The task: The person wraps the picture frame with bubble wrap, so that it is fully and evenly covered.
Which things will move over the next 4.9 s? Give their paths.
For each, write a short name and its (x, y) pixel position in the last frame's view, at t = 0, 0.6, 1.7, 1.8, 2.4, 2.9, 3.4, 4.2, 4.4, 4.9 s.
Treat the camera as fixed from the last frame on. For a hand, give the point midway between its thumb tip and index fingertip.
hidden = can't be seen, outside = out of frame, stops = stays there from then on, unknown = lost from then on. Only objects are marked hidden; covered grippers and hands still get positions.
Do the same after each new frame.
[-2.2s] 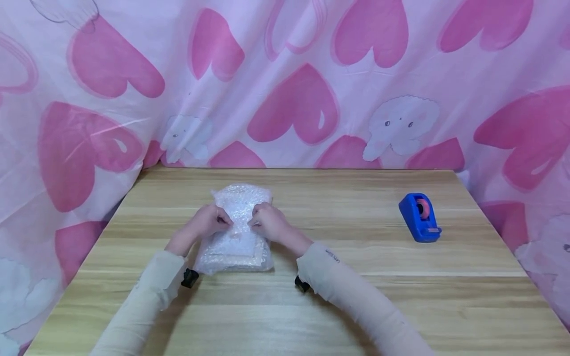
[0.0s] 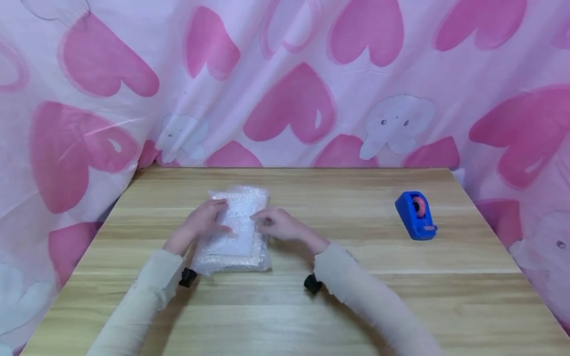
strip of clear tape: hidden hidden hidden (443, 246) (440, 263) (434, 234) stops
right hand: (255, 226) (426, 218) unknown

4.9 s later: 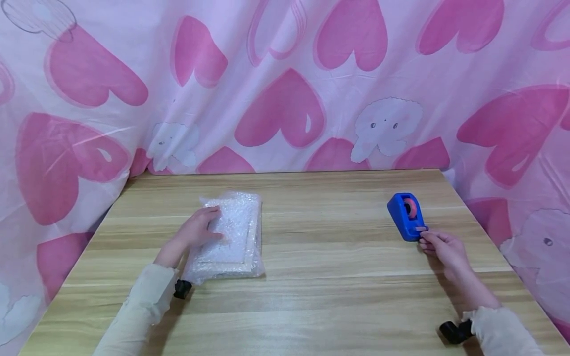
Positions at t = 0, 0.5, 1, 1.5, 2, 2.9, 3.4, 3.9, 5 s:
strip of clear tape: (421, 234) (420, 238) (399, 222) (321, 203) (260, 192) (232, 194) (221, 200) (216, 212) (217, 218)
right hand: (427, 234) (426, 237) (401, 223) (323, 202) (259, 192) (233, 193) (224, 200) (216, 214) (220, 218)

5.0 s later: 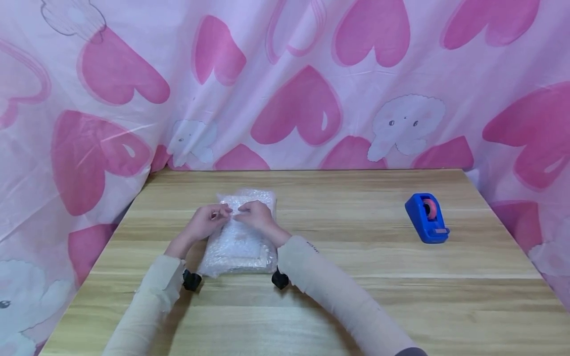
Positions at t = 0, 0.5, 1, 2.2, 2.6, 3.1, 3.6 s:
right hand: (236, 214) (240, 218) (239, 221) (244, 210) (246, 215) stops

